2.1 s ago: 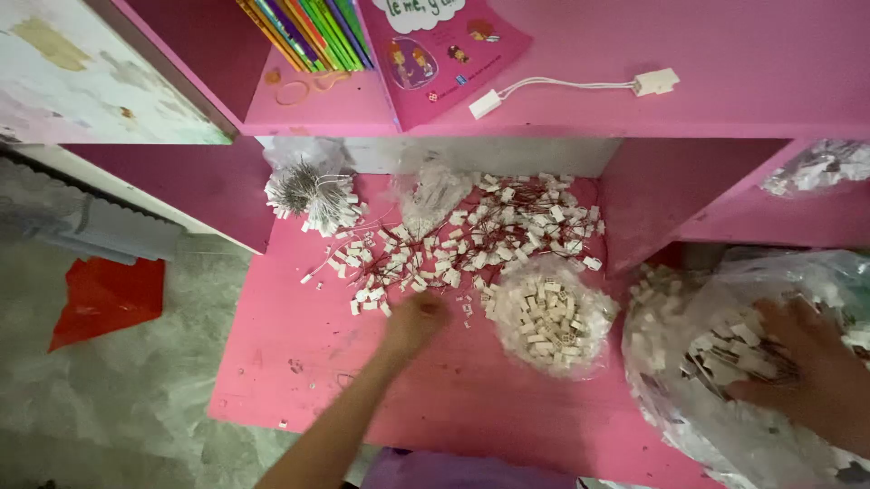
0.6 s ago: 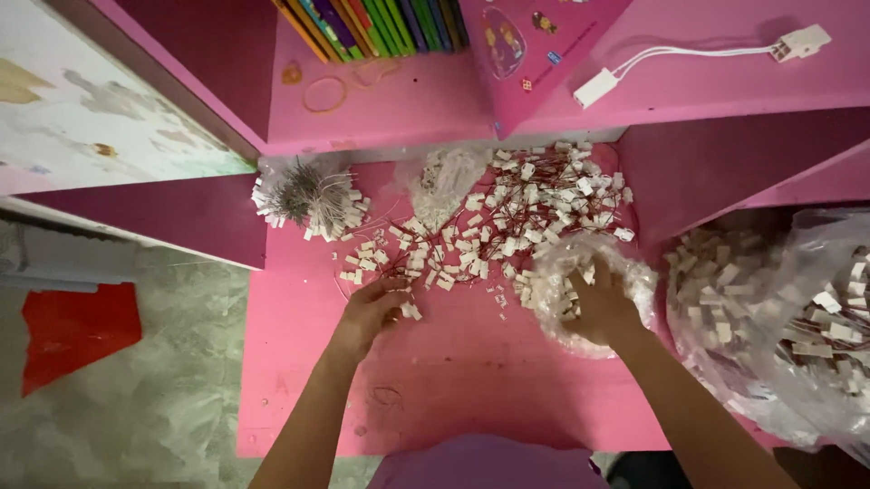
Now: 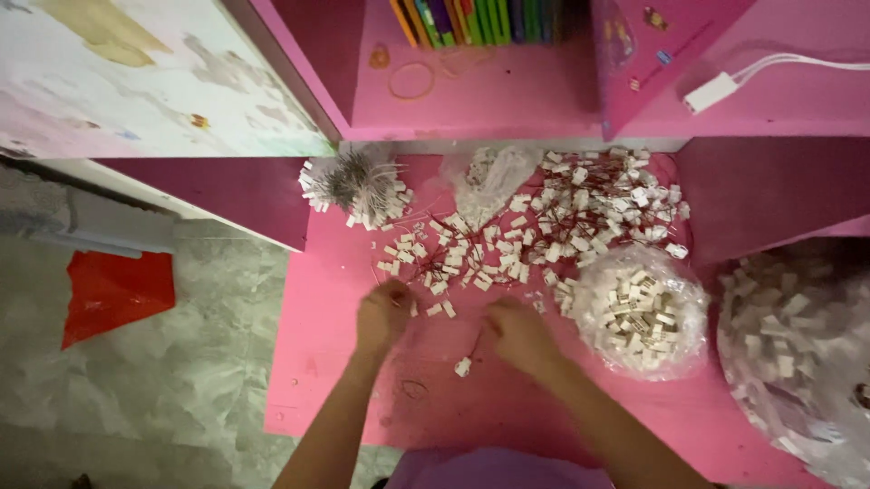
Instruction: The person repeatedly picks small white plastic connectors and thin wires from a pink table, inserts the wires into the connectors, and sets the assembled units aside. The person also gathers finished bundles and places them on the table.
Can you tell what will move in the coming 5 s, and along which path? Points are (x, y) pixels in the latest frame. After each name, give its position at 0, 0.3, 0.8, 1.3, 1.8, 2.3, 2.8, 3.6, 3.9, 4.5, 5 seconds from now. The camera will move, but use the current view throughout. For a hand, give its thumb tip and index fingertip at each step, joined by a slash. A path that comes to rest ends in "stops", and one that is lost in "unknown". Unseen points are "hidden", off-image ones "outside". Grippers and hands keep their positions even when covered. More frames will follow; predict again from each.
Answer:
pile of white connectors with red wires: (537, 228) (537, 228) (534, 234) (541, 241) (545, 237) (545, 237) (545, 237) (551, 230) (522, 238) stops
left hand: (410, 294)/(411, 295) (414, 275)/(409, 239) (407, 288)/(410, 245) (445, 322)/(436, 282) (427, 323)/(417, 320) (414, 356)/(413, 351) (443, 351)/(443, 347) (472, 272)/(469, 245) (402, 254)/(390, 234) (440, 235)/(438, 215) (485, 246)/(484, 208)
right hand: (494, 330)/(483, 316) (445, 337)/(423, 310) (456, 330)/(448, 314) (492, 313)/(492, 297) (531, 323)/(524, 331) (459, 349)/(457, 334) (467, 346)/(475, 338) (555, 338)/(543, 339) (540, 282)/(538, 291) (532, 155)/(542, 158) (580, 179)/(581, 180)

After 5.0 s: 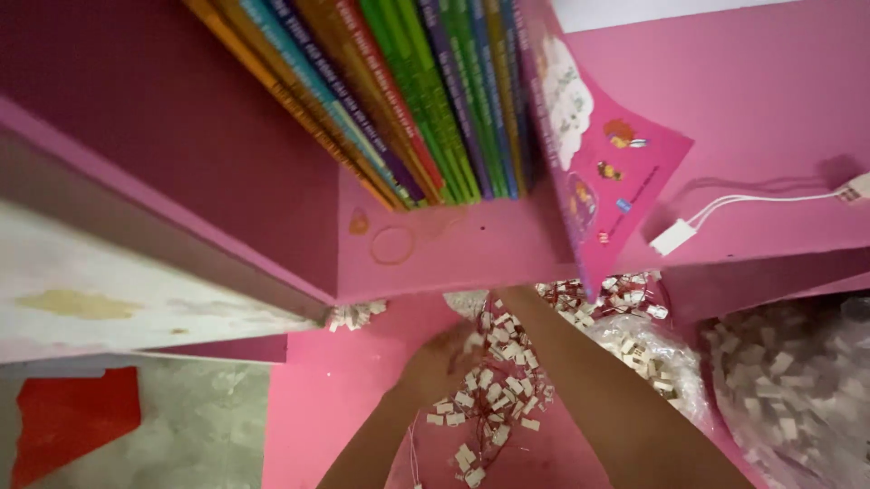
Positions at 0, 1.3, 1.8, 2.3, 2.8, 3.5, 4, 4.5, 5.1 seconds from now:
small clear bag of tiny white parts: (466, 303) hidden hidden hidden (618, 390) (503, 308) stops
pile of white connectors with red wires: (510, 356) (507, 343) (507, 343) (560, 346) (535, 389) (535, 386) (551, 391) stops
red wire with white connector: (474, 477) (474, 477) (474, 477) (474, 477) (474, 477) (474, 477) (474, 477) (467, 485) outside
left hand: (472, 353)/(464, 310) (492, 305)/(486, 291) (525, 302)/(515, 280) (551, 334)/(534, 297) (526, 358)/(524, 352) (457, 356)/(461, 326) (469, 448)/(465, 442) outside/(506, 485) outside

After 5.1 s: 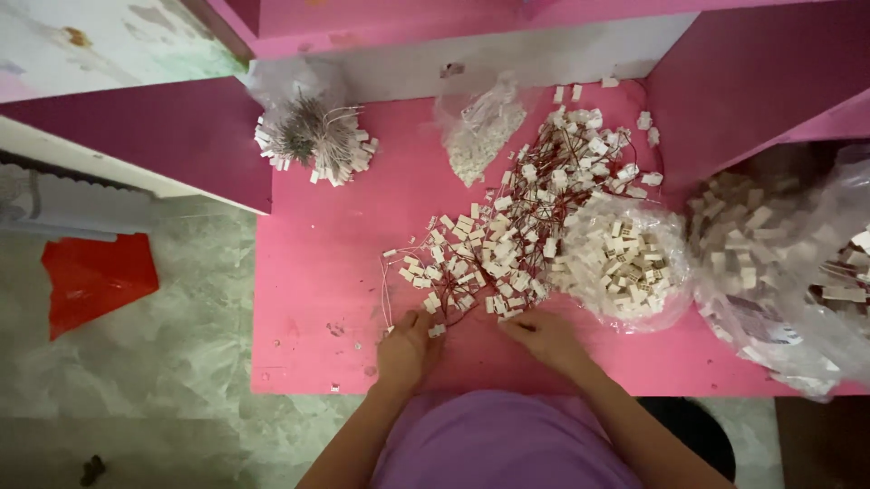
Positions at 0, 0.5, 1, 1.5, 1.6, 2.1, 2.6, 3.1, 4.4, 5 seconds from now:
red wire with white connector: (436, 330) (475, 336) (481, 340) (468, 376) (468, 375) (455, 376) (452, 368) (442, 366) (437, 355) (478, 316)
left hand: (441, 340)/(429, 325) (465, 347)/(459, 354) (467, 294)/(476, 292) (504, 323)/(512, 328) (503, 321)/(511, 325) (493, 320)/(509, 333) (489, 320)/(504, 331) (488, 327)/(495, 337) (494, 314)/(491, 329) (493, 312)/(491, 323)
right hand: (503, 329)/(507, 329) (480, 348)/(476, 357) (486, 356)/(482, 346) (519, 291)/(511, 301) (523, 290)/(516, 300) (515, 299)/(506, 302) (521, 293)/(503, 292) (536, 313)/(507, 287) (519, 308)/(502, 306) (515, 300)/(501, 294)

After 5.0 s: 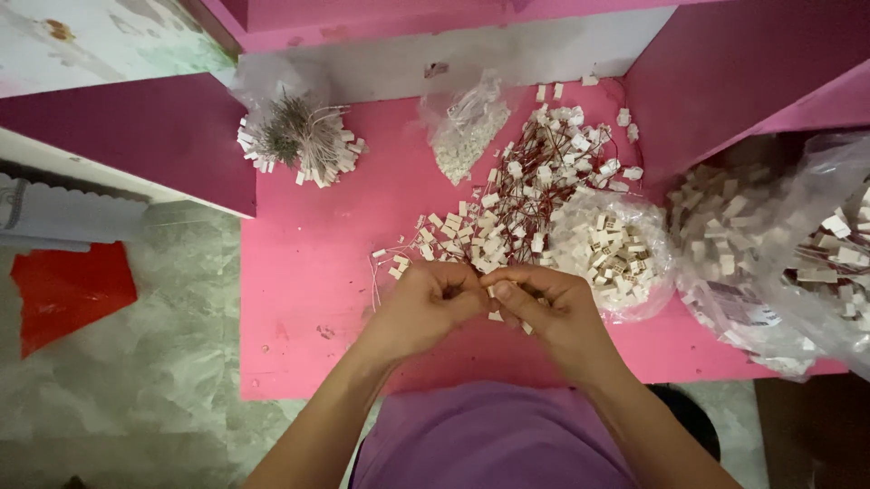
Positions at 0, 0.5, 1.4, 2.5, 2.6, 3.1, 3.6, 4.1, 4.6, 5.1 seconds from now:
red wire with white connector: (466, 307) (495, 278) (485, 303) (498, 285) (498, 285) (499, 285) (500, 286) (499, 286) (460, 314) (450, 366)
white wire with white connector: (374, 302) (374, 302) (374, 302) (374, 302) (374, 302) (374, 302) (374, 302) (374, 302) (379, 331) (401, 288)
left hand: (480, 302)/(478, 312) (415, 309)/(411, 322) (479, 279)/(486, 268) (482, 295)/(484, 276) (483, 296)/(485, 276) (484, 304)/(482, 291) (488, 299)/(488, 277) (489, 301)/(492, 283) (381, 316)/(364, 324) (405, 282)/(411, 283)
right hand: (501, 288)/(487, 284) (530, 263)/(519, 262) (502, 282)/(489, 288) (519, 271)/(522, 281) (520, 270)/(524, 281) (517, 275)/(521, 284) (519, 273)/(523, 282) (510, 278)/(512, 286) (525, 270)/(519, 269) (444, 293)/(440, 294)

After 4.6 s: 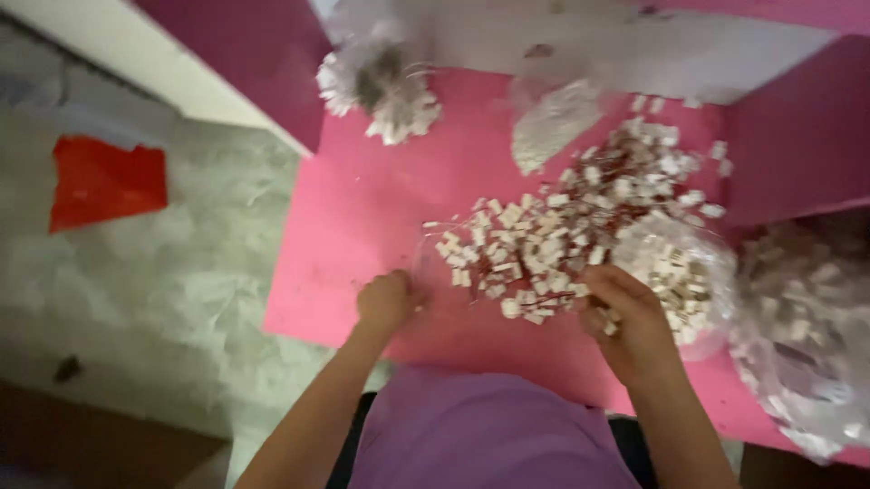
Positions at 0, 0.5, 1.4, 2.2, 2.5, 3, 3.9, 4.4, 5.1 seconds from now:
red wire with white connector: (514, 307) (494, 355) (501, 370) (538, 331) (536, 358) (525, 333) (564, 285) (563, 282) hidden
white wire with white connector: (417, 302) (464, 266) (501, 270) (478, 347) (474, 350) (510, 316) (484, 330) (470, 338) (474, 341)
left hand: (420, 288)/(401, 291) (467, 261)/(470, 264) (490, 240)/(505, 239) (534, 287)/(548, 300) (535, 288)/(547, 305) (545, 281)/(553, 295) (544, 293)/(540, 312) (543, 291)/(539, 310) (540, 284)/(536, 306)
right hand: (596, 280)/(588, 277) (508, 283)/(499, 282) (515, 297)/(505, 294) (583, 253)/(572, 257) (583, 261)/(569, 259) (577, 262)/(569, 269) (594, 251)/(576, 263) (586, 253)/(573, 260) (571, 261)/(565, 261)

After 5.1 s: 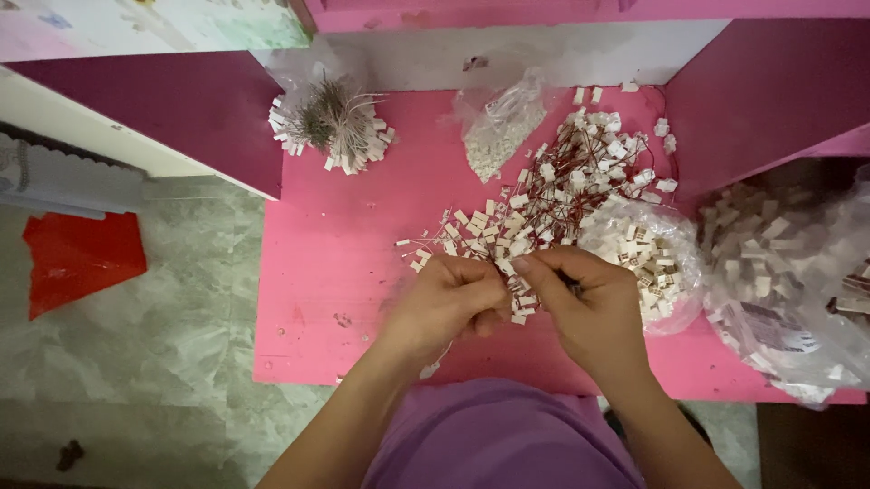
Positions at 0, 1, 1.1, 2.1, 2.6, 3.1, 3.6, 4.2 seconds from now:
white wire with white connector: (432, 367) hidden hidden (610, 293) (577, 307) (541, 323) (501, 340) (522, 278)
left hand: (500, 293)/(501, 315) (509, 280)/(510, 295) (514, 274)/(515, 289) (483, 288)/(482, 285) (483, 286)/(480, 282) (543, 288)/(545, 281) (548, 296)/(545, 280) (535, 287)/(539, 271)
right hand: (527, 265)/(522, 265) (521, 248)/(516, 260) (525, 245)/(519, 258) (653, 281)/(637, 282) (594, 281)/(584, 280) (555, 289)/(541, 291) (554, 286)/(541, 291) (567, 268)/(555, 270)

